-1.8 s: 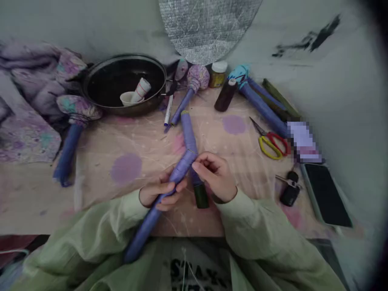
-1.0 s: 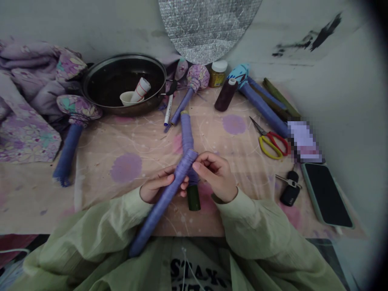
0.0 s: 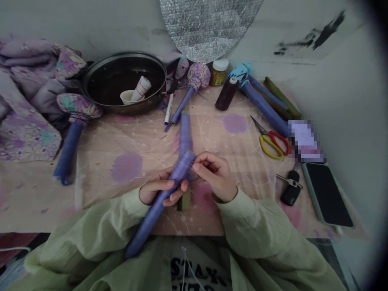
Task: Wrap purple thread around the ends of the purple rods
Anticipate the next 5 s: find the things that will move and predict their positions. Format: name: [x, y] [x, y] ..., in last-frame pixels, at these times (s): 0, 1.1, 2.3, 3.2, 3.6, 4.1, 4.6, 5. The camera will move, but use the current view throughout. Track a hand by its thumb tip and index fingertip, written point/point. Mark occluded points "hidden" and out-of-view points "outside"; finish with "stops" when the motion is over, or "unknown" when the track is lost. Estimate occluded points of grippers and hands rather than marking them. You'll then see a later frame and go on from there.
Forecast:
fully wrapped purple rod: [160, 204] [162, 201] [154, 208] [162, 204] [154, 208] [148, 210] [156, 207] [156, 204]
left hand: [176, 184]/[186, 179] [174, 174]/[184, 177] [171, 178]/[176, 188] [181, 184]/[181, 160] [173, 176]/[184, 163] [171, 174]/[180, 199] [179, 195]/[190, 172] [176, 184]/[183, 172]
right hand: [192, 164]/[195, 168] [196, 163]/[200, 169] [190, 166]/[188, 160] [189, 168]/[187, 158] [190, 168]/[188, 157] [189, 169]/[184, 158] [189, 171]/[186, 162] [192, 166]/[190, 161]

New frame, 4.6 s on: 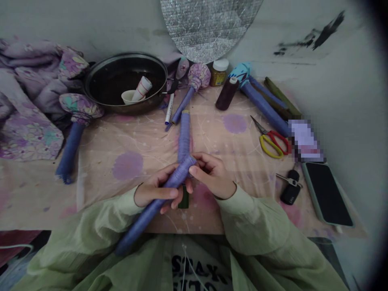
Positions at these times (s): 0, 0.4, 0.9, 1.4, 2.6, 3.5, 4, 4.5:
fully wrapped purple rod: [156, 205] [157, 201] [158, 200] [158, 201] [163, 200] stops
left hand: [179, 193]/[190, 170] [176, 182]/[183, 170] [169, 177]/[185, 172] [171, 176]/[185, 171] [173, 175]/[179, 153] [173, 172]/[178, 151] [174, 174]/[178, 153] [175, 173]/[184, 160]
right hand: [189, 169]/[186, 161] [192, 165]/[190, 160] [193, 165]/[196, 168] [195, 164]/[197, 167] [193, 173]/[192, 174] [192, 175]/[182, 162] [198, 168]/[194, 167] [199, 162]/[197, 164]

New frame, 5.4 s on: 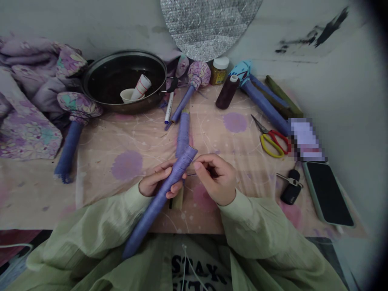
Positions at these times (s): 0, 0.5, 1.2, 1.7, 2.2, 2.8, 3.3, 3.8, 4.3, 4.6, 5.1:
fully wrapped purple rod: [159, 202] [158, 204] [152, 209] [147, 209] [152, 208] [162, 199] [150, 205] [150, 206] [164, 190] [164, 198] hidden
green bamboo stick wound with purple thread: [181, 158] [181, 158] [181, 158] [181, 158] [181, 158] [181, 158] [182, 158] [182, 159] [184, 161] [190, 160] [194, 174]
left hand: [175, 170]/[183, 174] [174, 180]/[178, 170] [177, 174]/[187, 183] [169, 171]/[177, 192] [173, 175]/[179, 198] [180, 196]/[185, 155] [166, 185]/[186, 157] [166, 185]/[186, 195] [182, 199]/[193, 155] [192, 185]/[200, 148] unknown
right hand: [196, 165]/[194, 168] [193, 165]/[193, 169] [193, 164]/[193, 169] [191, 165]/[193, 171] [190, 170]/[184, 164] [194, 168]/[191, 160] [194, 166]/[191, 159] [194, 170]/[184, 161] [202, 162]/[198, 155] [208, 158]/[201, 150] unknown

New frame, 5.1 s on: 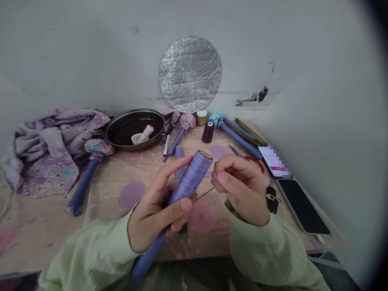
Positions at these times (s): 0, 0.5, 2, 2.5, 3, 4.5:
fully wrapped purple rod: [173, 212] [169, 203] [169, 190] [170, 190] [167, 191] [168, 207]
green bamboo stick wound with purple thread: [180, 179] [172, 172] [168, 182] stops
left hand: [187, 202]/[189, 159] [181, 199]/[188, 148] [180, 169]/[182, 193] [180, 168]/[183, 186] [178, 165]/[170, 188] [186, 169]/[193, 188]
right hand: [216, 173]/[218, 182] [214, 168]/[216, 175] [209, 152]/[209, 158] [212, 152]/[211, 158] [206, 153]/[206, 159] [186, 171]/[186, 166]

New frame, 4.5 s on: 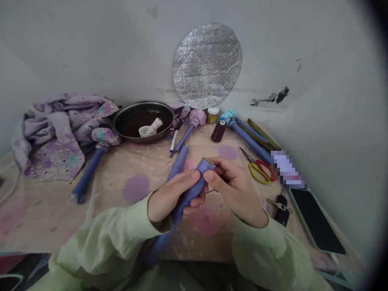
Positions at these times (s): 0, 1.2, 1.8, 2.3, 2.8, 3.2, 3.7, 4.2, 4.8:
fully wrapped purple rod: [179, 210] [171, 220] [173, 218] [174, 219] [171, 222] [175, 213] stops
left hand: [201, 170]/[206, 191] [184, 177]/[187, 197] [184, 179]/[185, 199] [187, 196]/[182, 202] [186, 196]/[191, 212] [199, 198]/[192, 189] [193, 187]/[193, 186] [192, 186]/[195, 185] [194, 191]/[191, 183]
right hand: [202, 173]/[200, 166] [198, 181]/[199, 188] [195, 184]/[197, 189] [193, 184]/[194, 188] [193, 190]/[187, 184] [199, 180]/[197, 177] [201, 180]/[202, 184] stops

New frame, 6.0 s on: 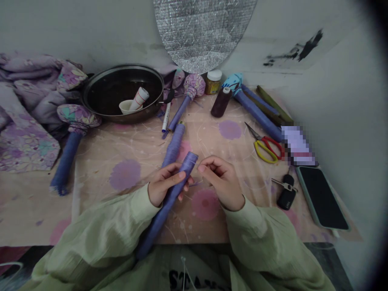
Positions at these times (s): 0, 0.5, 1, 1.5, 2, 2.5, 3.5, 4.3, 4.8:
fully wrapped purple rod: [167, 205] [166, 208] [164, 211] [166, 211] [165, 211] [163, 214] stops
left hand: [188, 174]/[189, 172] [185, 174]/[193, 177] [190, 184]/[191, 174] [188, 177]/[195, 169] [186, 175]/[195, 169] [184, 182]/[191, 174] [183, 176]/[193, 175] [180, 174]/[193, 188] [179, 170]/[189, 199]
right hand: [198, 165]/[200, 172] [198, 166]/[199, 172] [197, 166]/[200, 172] [199, 165]/[201, 172] [199, 166]/[201, 172] [196, 170]/[199, 174] [196, 170]/[200, 176] [193, 174]/[194, 166] [189, 182]/[183, 172]

